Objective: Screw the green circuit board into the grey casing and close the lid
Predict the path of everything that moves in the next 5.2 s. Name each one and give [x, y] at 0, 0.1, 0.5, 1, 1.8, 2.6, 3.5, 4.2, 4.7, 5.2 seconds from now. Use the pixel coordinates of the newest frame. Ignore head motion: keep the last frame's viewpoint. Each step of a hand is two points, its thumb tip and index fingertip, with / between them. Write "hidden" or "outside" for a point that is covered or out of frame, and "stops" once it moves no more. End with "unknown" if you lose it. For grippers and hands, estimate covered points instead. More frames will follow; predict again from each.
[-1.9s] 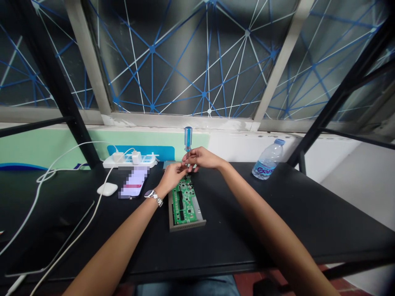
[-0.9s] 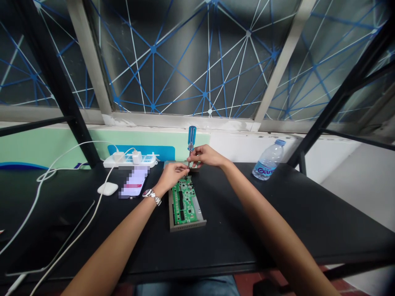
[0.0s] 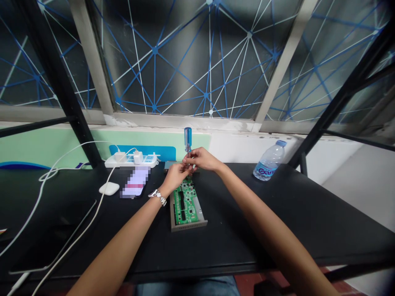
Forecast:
blue-handled screwdriver: [188, 146] [189, 146] [190, 145] [216, 149] [226, 171] [224, 172] [220, 173] [221, 169] [202, 147] [184, 147]
left hand: [193, 168]/[193, 172] [194, 169]/[192, 172] [191, 170]/[190, 171] [183, 177]/[186, 178] [185, 184]/[187, 187] [185, 180]/[186, 182] [153, 181]/[155, 182] [172, 182]/[175, 177] [181, 181]/[185, 176] [183, 174]/[187, 174]
right hand: [183, 161]/[185, 163] [184, 161]/[187, 162] [187, 161]/[189, 161] [206, 157]/[208, 159] [208, 174]/[217, 173] [209, 174]/[216, 172] [208, 174]/[211, 174] [207, 172]/[211, 174] [188, 159]/[192, 160] [179, 162]/[180, 163]

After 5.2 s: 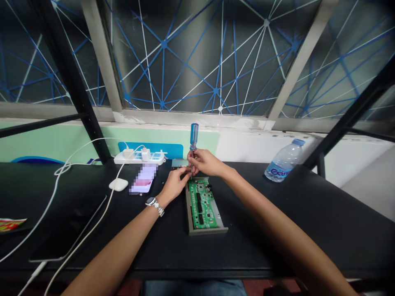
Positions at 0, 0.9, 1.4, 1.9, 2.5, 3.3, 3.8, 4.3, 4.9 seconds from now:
left hand: [192, 172]/[196, 173] [191, 174]/[194, 174] [193, 183]/[195, 172] [192, 182]/[196, 173] [193, 171]/[196, 170] [193, 172]/[196, 170] [192, 171]/[195, 169] [194, 171]/[194, 171] [196, 170]/[197, 172]
right hand: [188, 160]/[189, 162] [188, 151]/[196, 154] [187, 149]/[195, 153] [188, 150]/[192, 152] [188, 150]/[198, 150] [190, 152]/[193, 154] [189, 158]/[193, 160] [191, 157]/[194, 160] [186, 159]/[189, 164]

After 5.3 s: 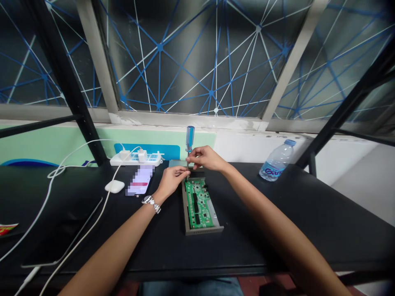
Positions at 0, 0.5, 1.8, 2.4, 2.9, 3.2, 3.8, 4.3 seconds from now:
blue-handled screwdriver: [189, 146] [190, 147] [188, 146] [191, 145] [190, 145] [217, 149] [228, 171] [229, 172]
left hand: [191, 173]/[190, 172] [192, 172]/[191, 172] [192, 170]/[191, 172] [190, 173]/[190, 172] [189, 172]/[190, 172] [189, 177]/[190, 178] [188, 184]/[188, 187] [187, 184]/[188, 183]
right hand: [186, 161]/[190, 161] [187, 163]/[188, 164] [183, 163]/[187, 163] [188, 160]/[190, 160] [186, 160]/[189, 164] [205, 157]/[208, 158] [210, 174]/[219, 173] [212, 174]/[220, 173]

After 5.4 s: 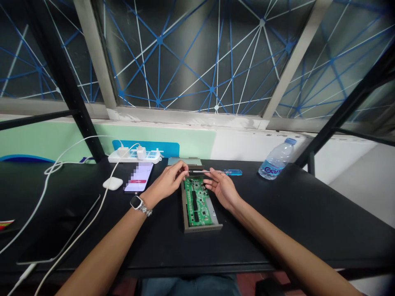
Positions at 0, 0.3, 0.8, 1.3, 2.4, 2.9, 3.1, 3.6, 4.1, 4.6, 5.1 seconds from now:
blue-handled screwdriver: [221, 172] [224, 173] [224, 169] [225, 168] [236, 161] [250, 156] [252, 153] [211, 145] [202, 146] [203, 145] [200, 144]
grey casing with green circuit board: [199, 204] [199, 204] [199, 204] [199, 204] [209, 208] [203, 213] [202, 213] [196, 205] stops
left hand: [187, 172]/[188, 173] [183, 168]/[184, 170] [157, 178]/[159, 179] [158, 181]/[161, 182] [190, 208]/[191, 194] [217, 196]/[215, 192] [201, 182]/[200, 181] [189, 176]/[193, 175] [193, 173]/[200, 174] [194, 173]/[199, 173] [195, 173]/[196, 174]
right hand: [211, 169]/[210, 172] [212, 168]/[214, 172] [212, 168]/[217, 171] [210, 169]/[216, 172] [223, 161]/[227, 164] [234, 156]/[237, 158] [234, 156]/[236, 157] [200, 159]/[200, 157] [194, 160]/[193, 156] [192, 159]/[193, 160] [191, 146]/[204, 155]

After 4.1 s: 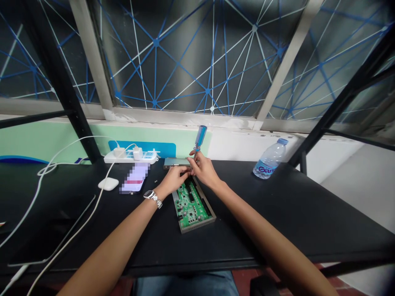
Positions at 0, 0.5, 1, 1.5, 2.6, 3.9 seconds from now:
right hand: [189, 160]/[189, 156] [187, 159]/[189, 160] [186, 146]/[199, 155] [187, 147]/[194, 155] [190, 149]/[190, 152] [189, 160]/[189, 161]

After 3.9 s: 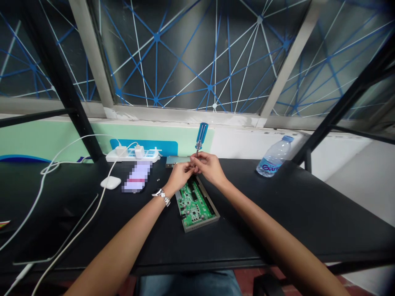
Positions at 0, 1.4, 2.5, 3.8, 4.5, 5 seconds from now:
blue-handled screwdriver: [199, 144] [199, 144] [197, 143] [230, 165] [227, 168] [223, 168]
left hand: [198, 168]/[199, 171] [194, 169]/[194, 168] [194, 168]/[193, 170] [189, 178]/[191, 181] [188, 174]/[189, 176] [188, 169]/[190, 171]
right hand: [192, 158]/[192, 159] [193, 158]/[196, 160] [193, 161]/[194, 161] [213, 168]/[220, 168] [212, 169]/[218, 169] [210, 167]/[212, 169]

